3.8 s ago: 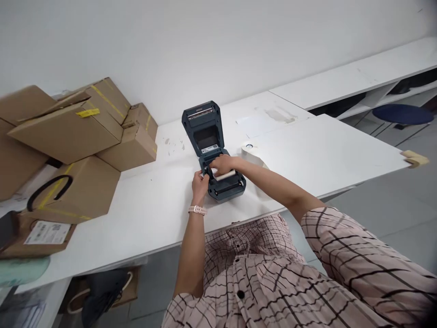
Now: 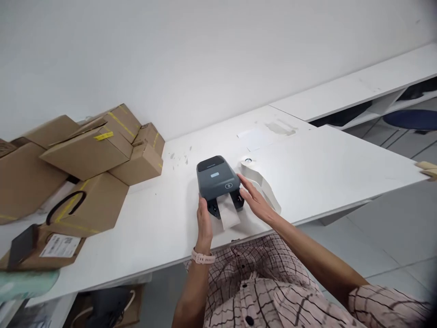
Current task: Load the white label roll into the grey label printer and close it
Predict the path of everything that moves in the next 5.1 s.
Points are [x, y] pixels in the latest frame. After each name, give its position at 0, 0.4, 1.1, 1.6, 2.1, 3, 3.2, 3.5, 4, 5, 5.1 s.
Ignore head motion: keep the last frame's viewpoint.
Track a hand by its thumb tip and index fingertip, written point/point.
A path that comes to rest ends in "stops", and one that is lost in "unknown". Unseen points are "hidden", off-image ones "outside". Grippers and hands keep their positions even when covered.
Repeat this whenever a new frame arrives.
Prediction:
small white paper roll: [220, 187] [220, 187] [220, 187] [265, 186] [277, 170] [271, 174] stops
large white label roll: [248, 165] [248, 165] [248, 165] [248, 165] [248, 165] [243, 157] [219, 168] [214, 180] [216, 183] stops
left hand: [203, 200]/[203, 190] [207, 184]/[199, 179] [208, 191]/[203, 181] [208, 191]/[203, 181] [208, 190]/[201, 182] [207, 190]/[202, 181] [207, 190]/[199, 182] [208, 189]/[196, 182] [208, 189]/[197, 182] [223, 201]/[225, 193] [232, 212]/[233, 202]
right hand: [241, 191]/[238, 175] [224, 151]/[225, 137] [221, 185]/[216, 189] [274, 195]/[257, 194] [279, 175]/[274, 169] [243, 164]/[235, 155] [224, 177]/[214, 166] [218, 191]/[209, 180] [217, 191]/[208, 179] [231, 207]/[223, 201] [231, 171]/[225, 166]

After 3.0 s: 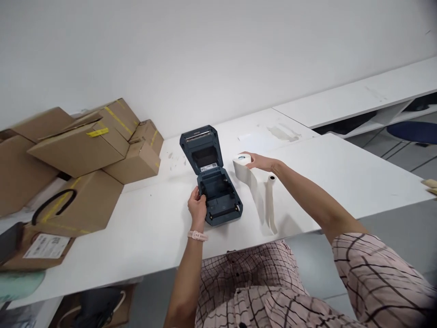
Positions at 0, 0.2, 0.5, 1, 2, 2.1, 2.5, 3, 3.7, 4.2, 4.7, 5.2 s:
grey label printer: [216, 185] [214, 188] [212, 184] [212, 184] [214, 185] [217, 185] [215, 184] [217, 193] stops
large white label roll: [242, 163] [216, 174] [210, 185] [213, 189] [214, 189] [216, 189] [215, 189] hidden hidden hidden hidden hidden
left hand: [203, 195]/[198, 185] [203, 195]/[195, 186] [203, 194]/[192, 186] [204, 194]/[193, 185] [218, 209]/[221, 200] [228, 222]/[230, 211] [226, 240]/[229, 232] [209, 203]/[206, 198] [212, 217]/[204, 211] [221, 233]/[222, 245] [196, 206]/[196, 195] [202, 219]/[198, 206]
right hand: [241, 171]/[234, 160] [222, 185]/[211, 171] [214, 198]/[206, 185] [213, 197]/[204, 184] [227, 218]/[219, 210] [229, 181]/[222, 174] [210, 126]/[205, 133] [232, 200]/[234, 183] [229, 202]/[236, 182] [225, 208]/[217, 194] [234, 204]/[231, 184] [241, 205]/[238, 190]

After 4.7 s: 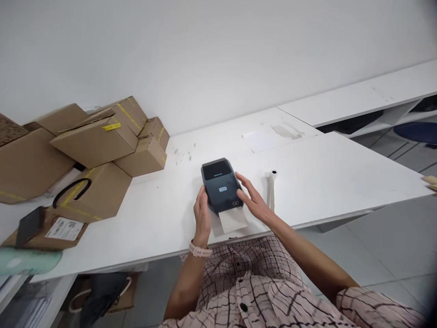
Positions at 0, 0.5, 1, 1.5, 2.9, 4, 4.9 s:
grey label printer: [221, 185] [221, 184] [218, 174] [218, 177] [219, 180] hidden [217, 174]
small white paper roll: [273, 175] [273, 175] [273, 175] [273, 175] [273, 175] [220, 183] [219, 183]
large white label roll: hidden hidden [219, 179] [218, 178] [249, 164] stops
left hand: [202, 192]/[202, 184] [207, 205]/[203, 195] [203, 181]/[199, 178] [208, 187]/[207, 185] [210, 186]/[207, 185] unknown
right hand: [237, 191]/[234, 174] [244, 193]/[241, 181] [220, 142]/[223, 129] [214, 167]/[208, 157] [255, 172]/[243, 159] [220, 186]/[217, 181] [231, 202]/[220, 204]

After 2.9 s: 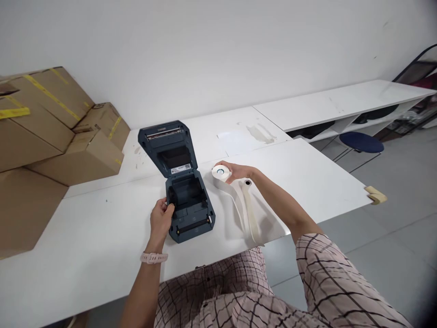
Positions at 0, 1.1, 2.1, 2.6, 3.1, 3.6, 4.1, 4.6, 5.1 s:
grey label printer: [187, 193] hidden [184, 187] [186, 188] [185, 193] [186, 204] [186, 203] [184, 211] [183, 213]
small white paper roll: [247, 185] [189, 193] [187, 197] stops
right hand: [228, 184]/[216, 168] [188, 201]/[185, 194] [197, 229]/[184, 232] [195, 239]/[185, 236] [182, 109]/[172, 116] [198, 211]/[208, 184] [199, 209]/[208, 185] [197, 216]/[198, 192] [201, 224]/[201, 200]

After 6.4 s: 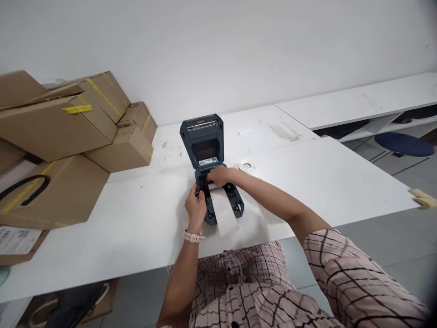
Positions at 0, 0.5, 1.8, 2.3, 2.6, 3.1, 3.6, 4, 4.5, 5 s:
grey label printer: [214, 179] [214, 182] [215, 183] [214, 184] [214, 183] [213, 181] [214, 183] [215, 181] [218, 191] [218, 193]
small white paper roll: [214, 185] [223, 191] [277, 186] stops
large white label roll: [247, 169] hidden [245, 171] [212, 184] [213, 184] stops
left hand: [202, 194]/[198, 184] [202, 194]/[198, 185] [201, 193]/[196, 185] [201, 194]/[195, 185] [201, 195]/[194, 184] [201, 195]/[193, 185] [201, 194]/[196, 186] [218, 207]/[203, 195] [203, 213]/[193, 202] [210, 210]/[202, 200]
right hand: [217, 186]/[211, 188] [233, 200]/[217, 196] [252, 180]/[239, 167] [219, 195]/[208, 183] [215, 196]/[210, 183] [216, 208]/[209, 198] [216, 223]/[210, 205] [232, 169]/[222, 161] [231, 144]/[218, 147] [232, 201]/[236, 182]

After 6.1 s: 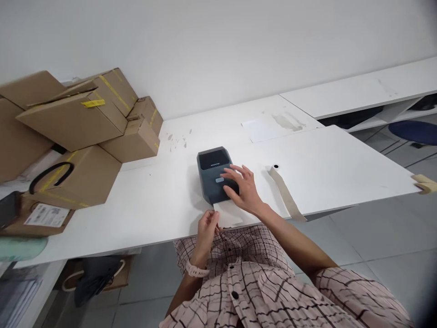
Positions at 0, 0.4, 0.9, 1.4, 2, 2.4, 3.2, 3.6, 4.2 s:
grey label printer: [218, 176] [218, 177] [219, 174] [214, 166] stops
small white paper roll: [274, 169] [274, 169] [274, 169] [274, 169] [274, 169] [274, 169] [275, 168] [212, 170] [213, 177]
large white label roll: [215, 169] [215, 169] [215, 169] [215, 169] [215, 171] [247, 151] [252, 158] stops
left hand: [218, 211]/[219, 218] [203, 193]/[199, 183] [192, 180]/[193, 168] [207, 177]/[201, 175] stops
right hand: [226, 188]/[223, 170] [230, 189]/[229, 174] [238, 170]/[234, 155] [210, 116]/[217, 101] [217, 180]/[199, 160] [252, 158]/[236, 143] [278, 171]/[270, 169] [215, 174]/[209, 169] [221, 187]/[214, 187]

